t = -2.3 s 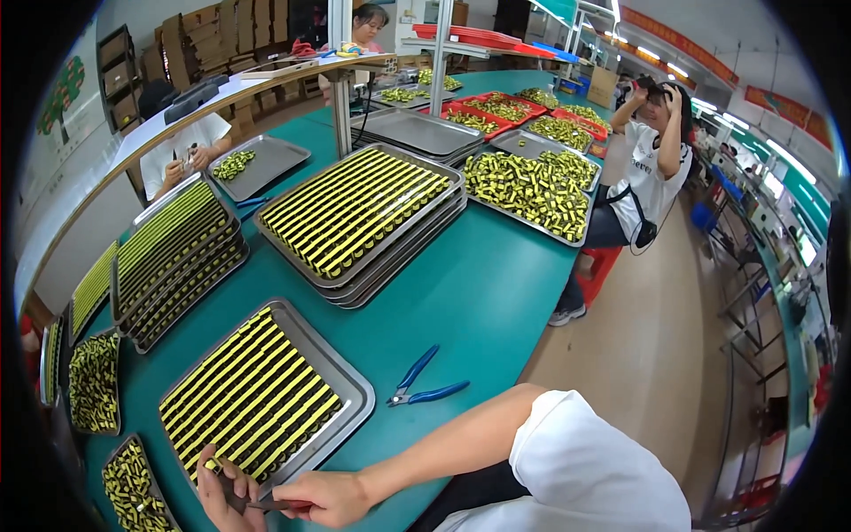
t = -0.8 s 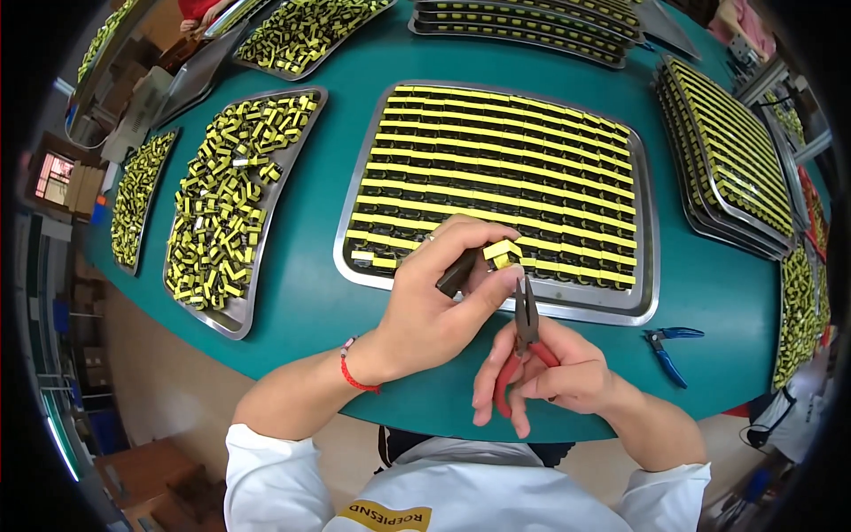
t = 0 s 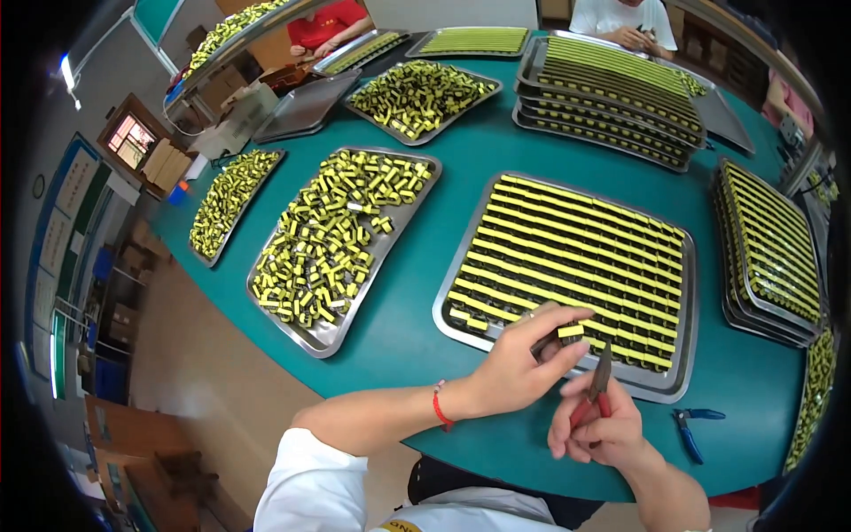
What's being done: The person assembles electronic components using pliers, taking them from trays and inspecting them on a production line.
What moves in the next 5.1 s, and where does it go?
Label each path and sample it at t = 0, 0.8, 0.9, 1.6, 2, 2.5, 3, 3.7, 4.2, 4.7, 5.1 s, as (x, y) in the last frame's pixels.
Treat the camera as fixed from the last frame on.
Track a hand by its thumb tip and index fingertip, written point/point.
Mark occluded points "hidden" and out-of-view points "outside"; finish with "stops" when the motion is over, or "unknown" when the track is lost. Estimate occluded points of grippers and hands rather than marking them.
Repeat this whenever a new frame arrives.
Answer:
red-handled needle-nose pliers: (597, 391) (575, 399) (573, 407) (569, 400) (569, 395) (574, 395) (610, 379) (612, 393) (596, 401) (590, 404) (604, 373)
small yellow and black transformer: (570, 334) (571, 345) (570, 353) (566, 347) (564, 335) (568, 343) (566, 339) (588, 361) (558, 380) (561, 379) (560, 363)
dark flat metal block: (544, 344) (540, 355) (541, 363) (539, 357) (531, 348) (537, 356) (534, 346) (545, 354) (555, 362) (562, 359) (544, 369)
left hand: (578, 349)/(587, 315) (566, 356)/(582, 328) (565, 358)/(585, 332) (560, 353)/(584, 326) (565, 345)/(574, 318) (565, 352)/(581, 326) (572, 350)/(572, 327) (565, 335)/(583, 339) (531, 336)/(603, 329) (546, 350)/(603, 334) (568, 330)/(594, 319)
right hand: (579, 438)/(565, 387) (576, 447)/(550, 412) (572, 446)/(554, 421) (569, 442)/(551, 422) (570, 442)/(550, 417) (581, 440)/(555, 419) (575, 403)/(573, 379) (574, 382)/(603, 351) (557, 395)/(573, 364) (554, 396)/(571, 368) (564, 380)/(576, 346)

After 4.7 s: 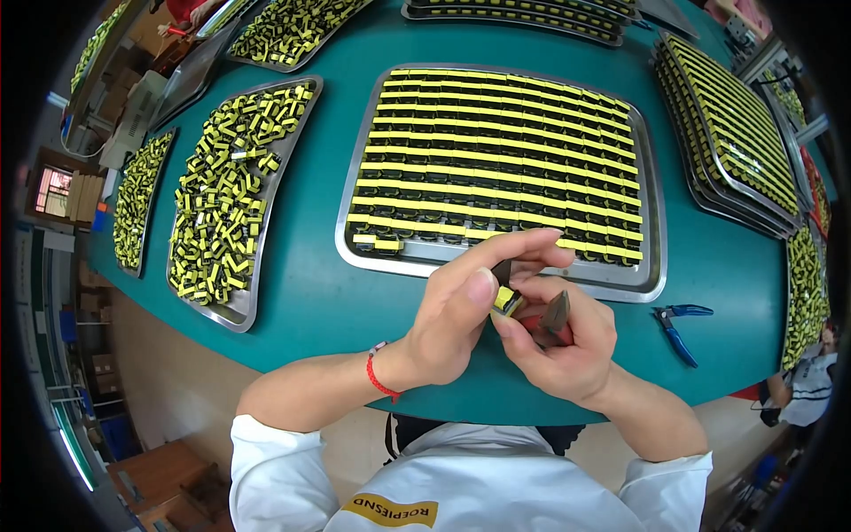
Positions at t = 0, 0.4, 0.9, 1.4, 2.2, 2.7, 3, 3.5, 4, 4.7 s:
red-handled needle-nose pliers: (553, 325) (563, 284) (568, 276) (584, 282) (502, 279) (508, 280) (519, 295) (562, 296) (568, 302) (567, 303)
small yellow and black transformer: (507, 301) (503, 279) (495, 284) (485, 289) (444, 292) (455, 289) (471, 300) (495, 306) (501, 306) hidden
dark flat metal block: (499, 277) (485, 290) (480, 272) (472, 272) (432, 280) (443, 277) (458, 286) (479, 304) (490, 318) (510, 299)
left hand: (469, 272)/(551, 235) (503, 236)/(537, 218) (511, 260)/(522, 214) (516, 278)/(520, 196) (467, 285)/(463, 215) (472, 292)/(469, 214) (488, 300)/(510, 234) (513, 294)/(539, 222) (521, 309)/(555, 231) (541, 324)/(549, 213)
right hand: (506, 320)/(519, 283) (513, 299)/(519, 254) (529, 286)/(525, 252) (538, 298)/(544, 277) (486, 303)/(472, 279) (485, 304)/(480, 281) (488, 322)/(475, 281) (513, 336)/(513, 287) (511, 342)/(516, 288) (523, 316)/(519, 280)

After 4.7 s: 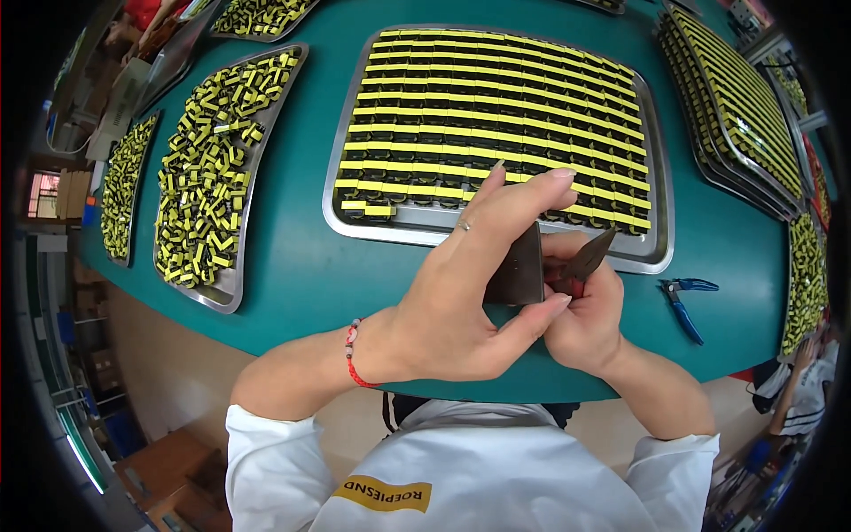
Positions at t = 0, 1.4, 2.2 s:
red-handled needle-nose pliers: (574, 274) (585, 270) (539, 318)
small yellow and black transformer: hidden (503, 215) (519, 242)
dark flat metal block: (516, 269) (458, 239) (470, 278)
left hand: (548, 297)/(560, 173) (522, 243)/(510, 186) (511, 250)/(540, 213)
right hand: (527, 288)/(523, 249) (549, 311)/(542, 265) (541, 360)/(509, 347)

